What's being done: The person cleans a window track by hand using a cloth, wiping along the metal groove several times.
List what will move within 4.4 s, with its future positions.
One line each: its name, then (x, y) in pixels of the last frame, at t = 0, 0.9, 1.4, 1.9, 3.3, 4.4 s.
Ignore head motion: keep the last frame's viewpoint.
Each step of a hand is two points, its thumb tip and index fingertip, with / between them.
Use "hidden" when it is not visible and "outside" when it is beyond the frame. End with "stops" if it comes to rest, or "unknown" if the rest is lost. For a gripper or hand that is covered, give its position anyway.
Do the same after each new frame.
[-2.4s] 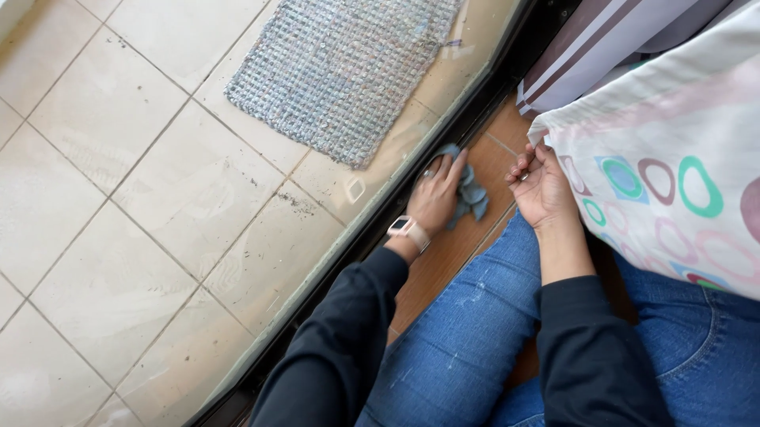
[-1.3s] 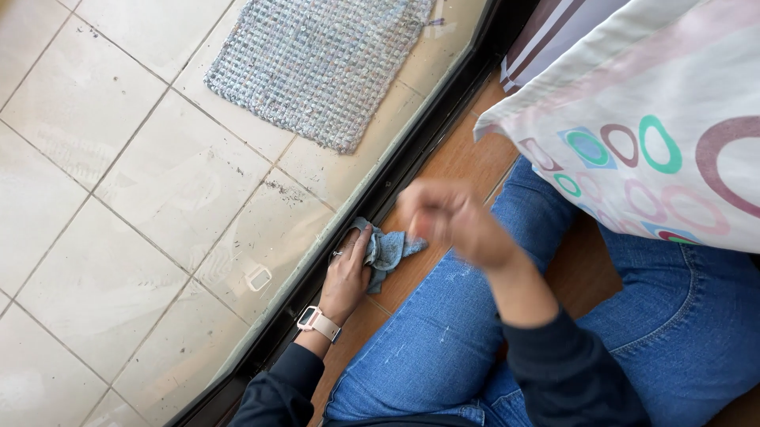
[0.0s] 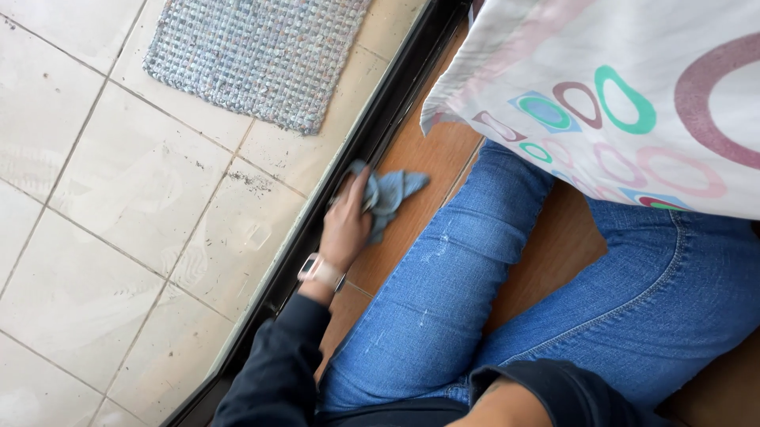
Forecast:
blue cleaning cloth: (382, 195) (402, 168) (303, 316) (280, 352) (274, 350) (317, 271)
white curtain with colorful circles: (612, 107) (535, 99) (483, 108) (470, 113) stops
left hand: (362, 215)/(368, 167) (380, 174)/(388, 131) (286, 337)/(271, 302) (256, 358)/(252, 335) (249, 365)/(247, 339) (320, 279)/(322, 262)
right hand: (491, 309)/(442, 271) (422, 120)/(427, 137) (432, 123)/(436, 137) (427, 134)/(429, 146) (416, 141)/(418, 150) (413, 145)/(415, 151)

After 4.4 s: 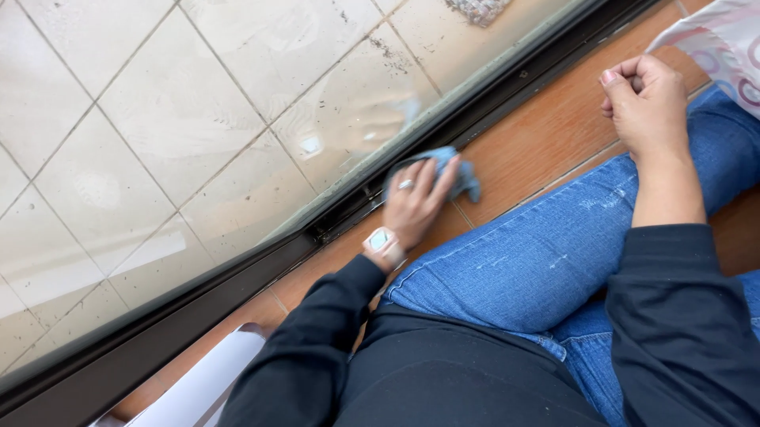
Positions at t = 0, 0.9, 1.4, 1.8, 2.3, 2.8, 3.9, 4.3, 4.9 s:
blue cleaning cloth: (444, 170) (467, 152) (561, 88) (603, 55) (549, 110) (621, 50) (619, 50) (643, 21) (605, 64)
white curtain with colorful circles: (724, 45) (744, 67) outside outside outside outside outside outside outside
left hand: (440, 179)/(456, 160) (470, 158)/(486, 127) (563, 92)/(591, 56) (618, 59)/(640, 40) (527, 147)/(540, 94) (602, 72)/(627, 19) (599, 53)/(632, 13) (633, 43)/(692, 13) (572, 84)/(613, 41)
right hand: (607, 75)/(606, 82) (598, 79)/(596, 89) (630, 47)/(629, 53) (669, 37)/(667, 45) (740, 27)/(716, 16) (732, 20)/(706, 18) (752, 18)/(715, 20) outside outside

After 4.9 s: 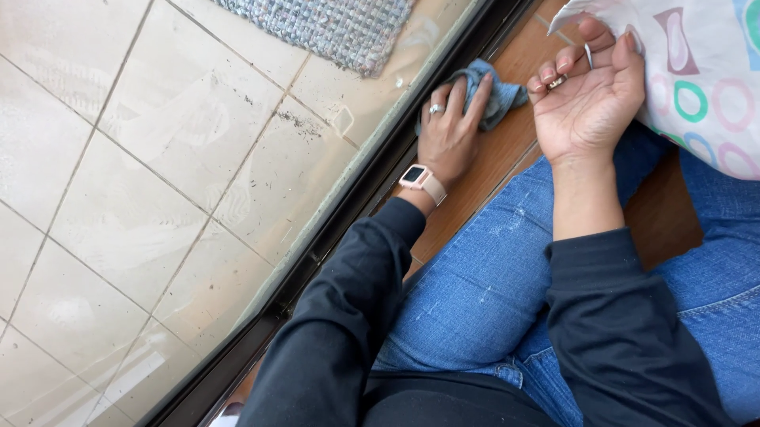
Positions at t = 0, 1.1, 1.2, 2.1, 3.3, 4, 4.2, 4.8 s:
blue cleaning cloth: (489, 95) (491, 87) (477, 108) (457, 117) outside (495, 48) (447, 116) (408, 170)
white curtain with colorful circles: (691, 74) (696, 79) (695, 81) (697, 82) outside outside outside outside
left hand: (469, 117)/(488, 76) (472, 119)/(477, 71) (454, 145)/(458, 97) (456, 130)/(464, 79) (543, 2)/outside (491, 79)/(513, 31) (448, 137)/(462, 99) (415, 195)/(421, 154)
right hand: (626, 34)/(584, 29) (616, 51)/(580, 45) (619, 51)/(582, 45) (614, 47)/(579, 42) (698, 22)/(665, 4) (691, 32)/(651, 15) (686, 33)/(647, 17) (679, 30)/(645, 17)

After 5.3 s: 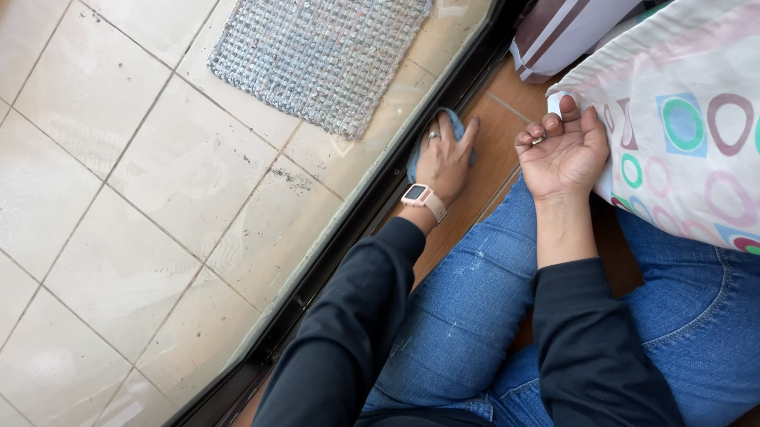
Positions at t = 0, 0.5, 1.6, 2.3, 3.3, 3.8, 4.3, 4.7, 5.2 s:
blue cleaning cloth: (448, 133) (414, 186) (462, 117) (350, 277) (446, 144) (497, 75) (492, 79) (417, 184) (363, 273)
white curtain with colorful circles: (683, 125) (679, 126) (647, 130) (648, 127) (654, 140) (669, 151) (677, 141) (672, 137) (672, 130)
left hand: (460, 149)/(473, 118) (419, 210)/(426, 175) (466, 142)/(483, 97) (354, 292)/(352, 258) (462, 162)/(468, 126) (505, 100)/(517, 61) (493, 104)/(502, 73) (429, 201)/(429, 173) (365, 294)/(354, 251)
right hand: (593, 109)/(565, 100) (590, 110)/(560, 101) (571, 105)/(550, 105) (571, 110)/(555, 111) (558, 110)/(546, 111) (556, 107)/(542, 108) (562, 105)/(544, 103) (563, 111)/(543, 108) (559, 114)/(544, 111)

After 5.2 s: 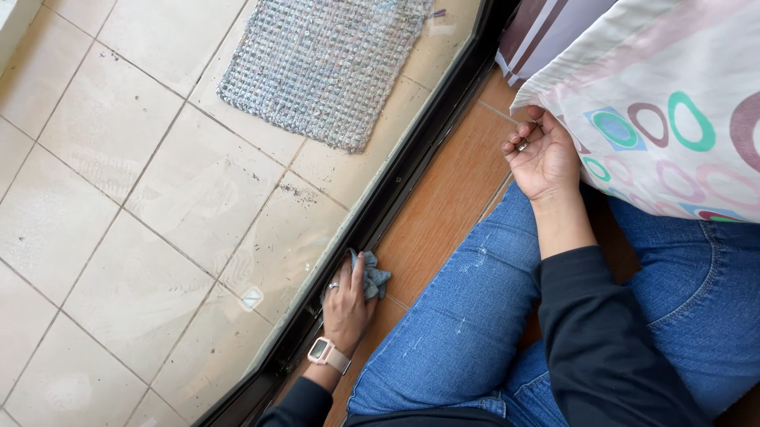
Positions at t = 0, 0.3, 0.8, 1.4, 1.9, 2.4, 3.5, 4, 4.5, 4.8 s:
blue cleaning cloth: (370, 275) (390, 242) (456, 127) (440, 156) (370, 278) (400, 236) (460, 147) (396, 243) (382, 261) (418, 208)
white curtain with colorful circles: (651, 119) (642, 125) (649, 137) (644, 131) (642, 115) (638, 127) (653, 125) (652, 119) (648, 120) (644, 121)
left hand: (373, 296)/(360, 254) (402, 257)/(394, 222) (474, 141)/(468, 112) (446, 170)/(452, 143) (372, 301)/(365, 265) (402, 259)/(401, 219) (450, 167)/(455, 134) (390, 265)/(387, 236) (384, 281)/(380, 244) (420, 226)/(419, 190)
right hand: (546, 112)/(531, 111) (535, 112)/(521, 112) (531, 112)/(517, 111) (538, 110)/(524, 111) (547, 113)/(533, 111) (536, 112)/(523, 112) stops

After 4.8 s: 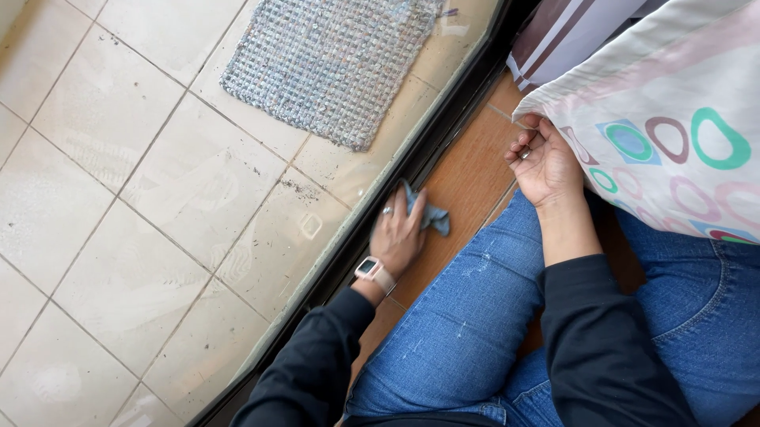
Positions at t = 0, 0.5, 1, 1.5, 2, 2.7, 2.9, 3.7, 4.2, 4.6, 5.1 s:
blue cleaning cloth: (422, 210) (432, 196) (385, 263) (422, 210) (467, 141) (503, 80) (494, 85) (390, 253) (440, 180) (480, 129) (409, 230)
white curtain with colorful circles: (655, 133) (660, 133) (654, 130) (649, 142) (647, 145) (657, 145) (661, 141) (658, 123) (645, 145) (653, 140) (665, 125)
left hand: (423, 229)/(423, 192) (429, 211)/(431, 179) (380, 286)/(377, 252) (418, 232)/(423, 193) (461, 156)/(471, 129) (497, 95)/(512, 74) (481, 106)/(504, 81) (382, 282)/(383, 250) (434, 203)/(444, 161) (468, 142)/(487, 110) (398, 256)/(403, 224)

